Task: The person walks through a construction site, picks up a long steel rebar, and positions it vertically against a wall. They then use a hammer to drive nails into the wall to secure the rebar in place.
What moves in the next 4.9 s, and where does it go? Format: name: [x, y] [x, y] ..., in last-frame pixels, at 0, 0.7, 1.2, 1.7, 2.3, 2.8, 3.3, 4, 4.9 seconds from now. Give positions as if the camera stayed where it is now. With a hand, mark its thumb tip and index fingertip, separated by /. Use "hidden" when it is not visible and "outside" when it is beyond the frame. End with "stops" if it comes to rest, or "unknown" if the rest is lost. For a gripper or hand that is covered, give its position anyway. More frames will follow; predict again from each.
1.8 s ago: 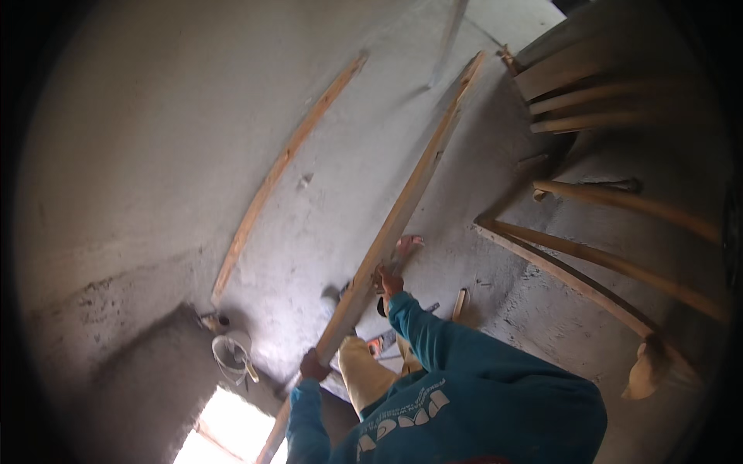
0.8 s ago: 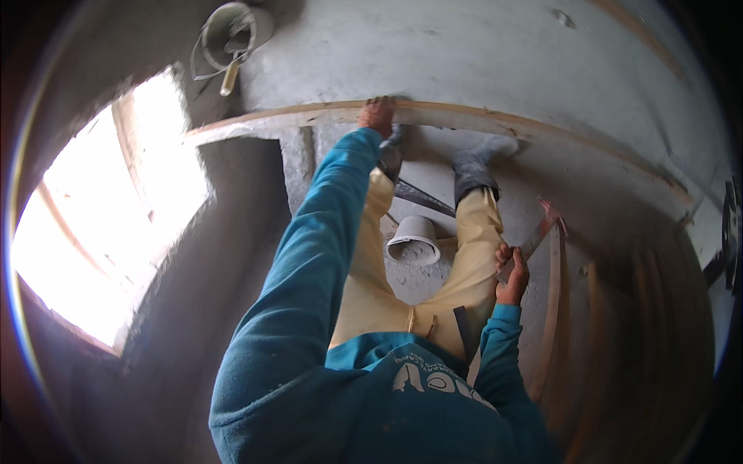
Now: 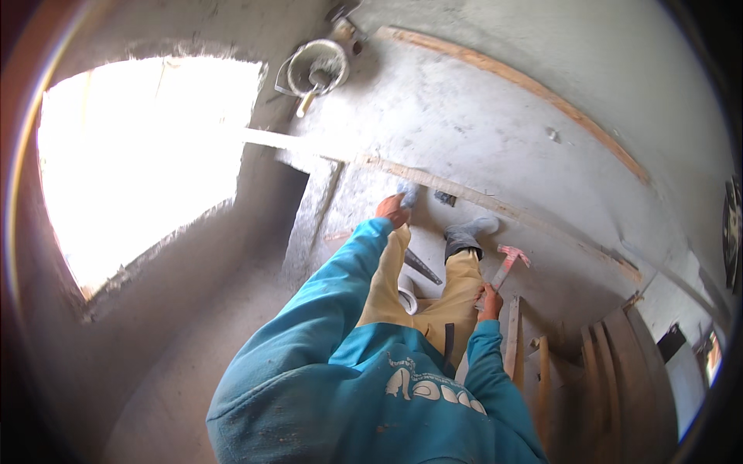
red claw hammer: [505, 268] [485, 232] [537, 274] hidden hidden hidden hidden hidden hidden
left hand: [407, 212]/[404, 193] [388, 241]/[383, 222] [492, 285]/[488, 267] [562, 277]/[558, 268] [663, 351]/[664, 343] unknown
right hand: [487, 282]/[484, 284] [469, 238]/[468, 238] [547, 308]/[544, 305] [557, 361]/[554, 356] [592, 375]/[589, 371] [656, 362]/[655, 357] [683, 339]/[682, 336] [677, 330]/[674, 328] [713, 306]/[711, 303]

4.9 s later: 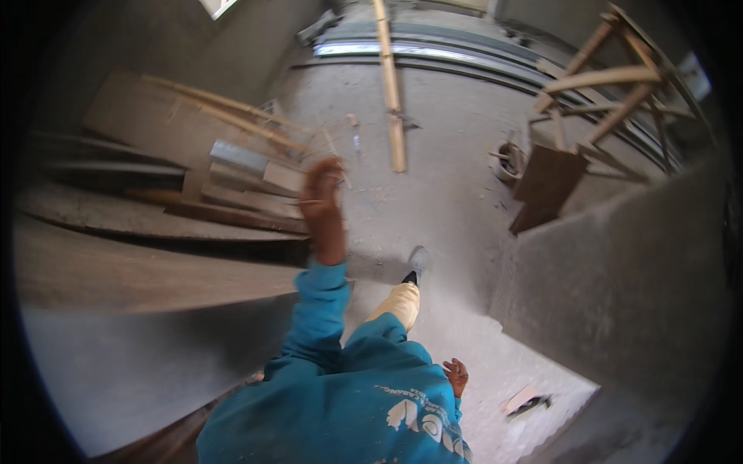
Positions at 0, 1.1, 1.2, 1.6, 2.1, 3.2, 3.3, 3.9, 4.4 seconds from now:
left hand: [341, 180]/[345, 169] [381, 188]/[378, 196] [385, 171]/[382, 178] [411, 99]/[412, 102] [410, 76]/[411, 80] [448, 63]/[448, 67] [448, 64]/[448, 68] [451, 45]/[451, 48] [509, 54]/[508, 54]
right hand: [456, 365]/[455, 361] [521, 137]/[521, 143] [522, 116]/[519, 122] [514, 142]/[512, 147] [515, 107]/[513, 112] [529, 54]/[529, 59] [529, 53]/[529, 57] [536, 71]/[535, 77] [582, 92]/[580, 96]

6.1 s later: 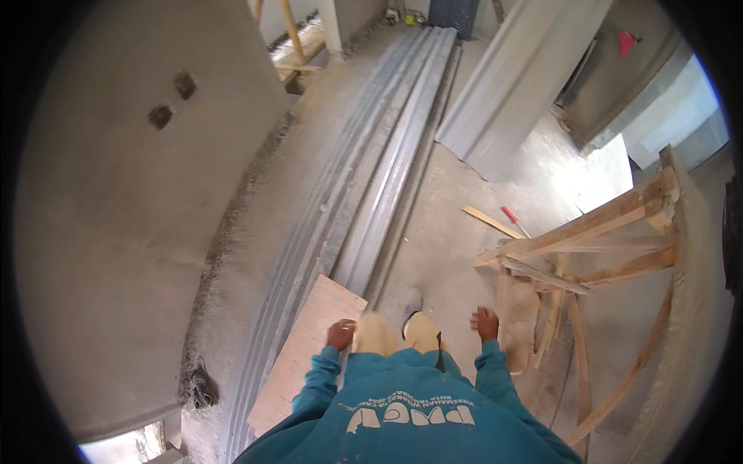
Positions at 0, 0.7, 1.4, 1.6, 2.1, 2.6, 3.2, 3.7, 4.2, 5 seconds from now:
left hand: [351, 326]/[353, 321] [292, 239]/[294, 246] [325, 72]/[325, 76] [322, 77]/[320, 85] [344, 52]/[342, 58] [364, 11]/[364, 16] [370, 13]/[368, 18] [383, 0]/[382, 4] outside outside
right hand: [479, 310]/[476, 311] [406, 189]/[405, 197] [437, 155]/[442, 162] [421, 96]/[426, 103] [415, 34]/[415, 36] [396, 14]/[395, 17] [403, 6]/[403, 8] outside/[411, 3] [413, 2]/[412, 5] [403, 0]/[403, 3]

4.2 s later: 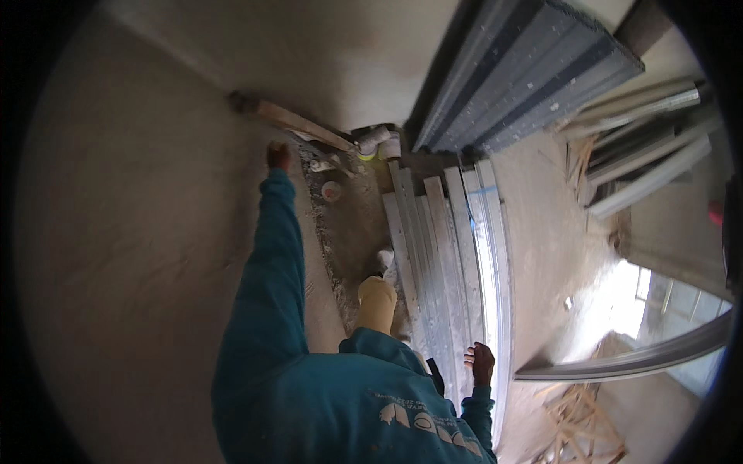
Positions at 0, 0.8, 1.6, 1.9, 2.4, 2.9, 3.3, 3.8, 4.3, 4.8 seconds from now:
steel rebar crowbar: [316, 152] [299, 150] [373, 207] [466, 323] [498, 442] [487, 461] outside outside outside outside
left hand: [290, 148]/[282, 143] [267, 138]/[262, 132] [385, 191]/[375, 192] [491, 330]/[477, 322] [511, 460]/[502, 455] outside outside outside outside outside
right hand: [478, 347]/[475, 343] [460, 363]/[457, 360] [439, 375]/[437, 370] [441, 387]/[441, 382] [433, 435]/[434, 429] outside/[406, 459] outside outside outside outside

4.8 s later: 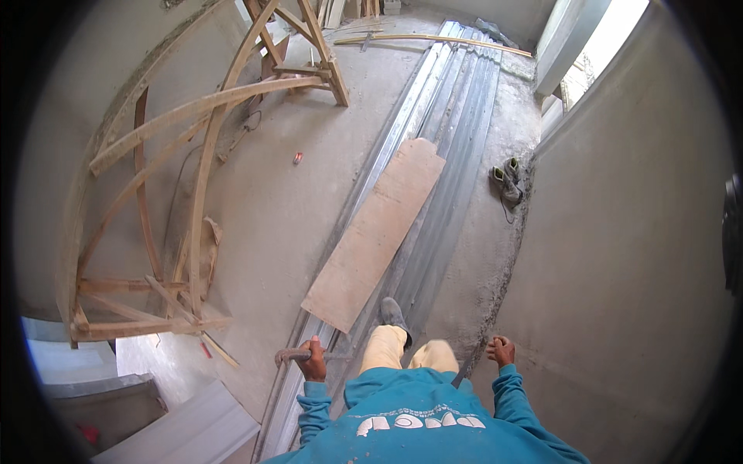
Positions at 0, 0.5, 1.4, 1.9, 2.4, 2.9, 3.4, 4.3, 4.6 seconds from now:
steel rebar crowbar: [318, 356] [309, 238] [336, 48] outside outside [315, 13] [309, 21] [269, 21] [267, 16]
left hand: [313, 338]/[322, 350] [306, 218]/[312, 234] [326, 41]/[333, 48] outside outside outside/[288, 0] [253, 12]/[252, 15] [221, 19]/[220, 21] [218, 13]/[217, 14]
right hand: [497, 341]/[495, 338] [505, 298]/[502, 302] [435, 33]/[433, 35] outside [364, 1]/outside [339, 5]/[341, 6] [324, 12]/[330, 13] [271, 18]/[275, 19] [264, 15]/[266, 17]

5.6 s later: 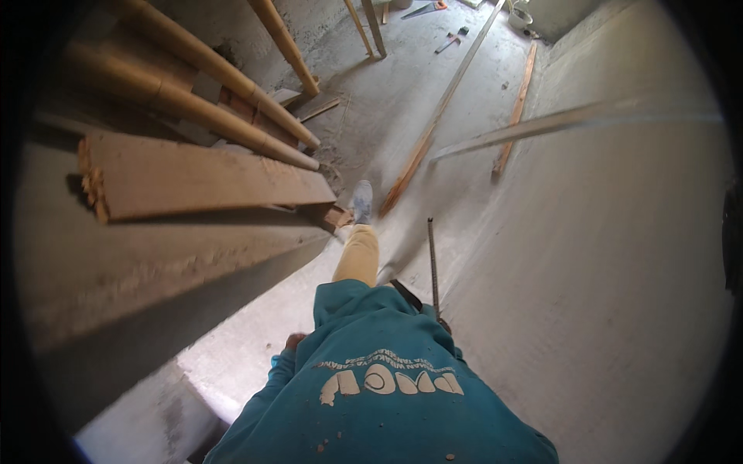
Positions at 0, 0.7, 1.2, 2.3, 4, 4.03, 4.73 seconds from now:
steel rebar crowbar: [434, 276] [441, 158] [460, 102] [484, 43] [496, 51] [496, 51] [487, 43]
small wooden block: hidden outside outside outside hidden hidden [467, 15]
left hand: [310, 337]/[309, 339] [314, 137]/[316, 145] [349, 68]/[346, 75] [420, 10]/[415, 14] outside outside [459, 23]/[460, 26]
right hand: [432, 319]/[433, 325] [437, 198]/[438, 209] [453, 121]/[452, 131] [478, 43]/[478, 46] [498, 13]/[500, 11] [498, 13]/[500, 12] [488, 23]/[489, 25]

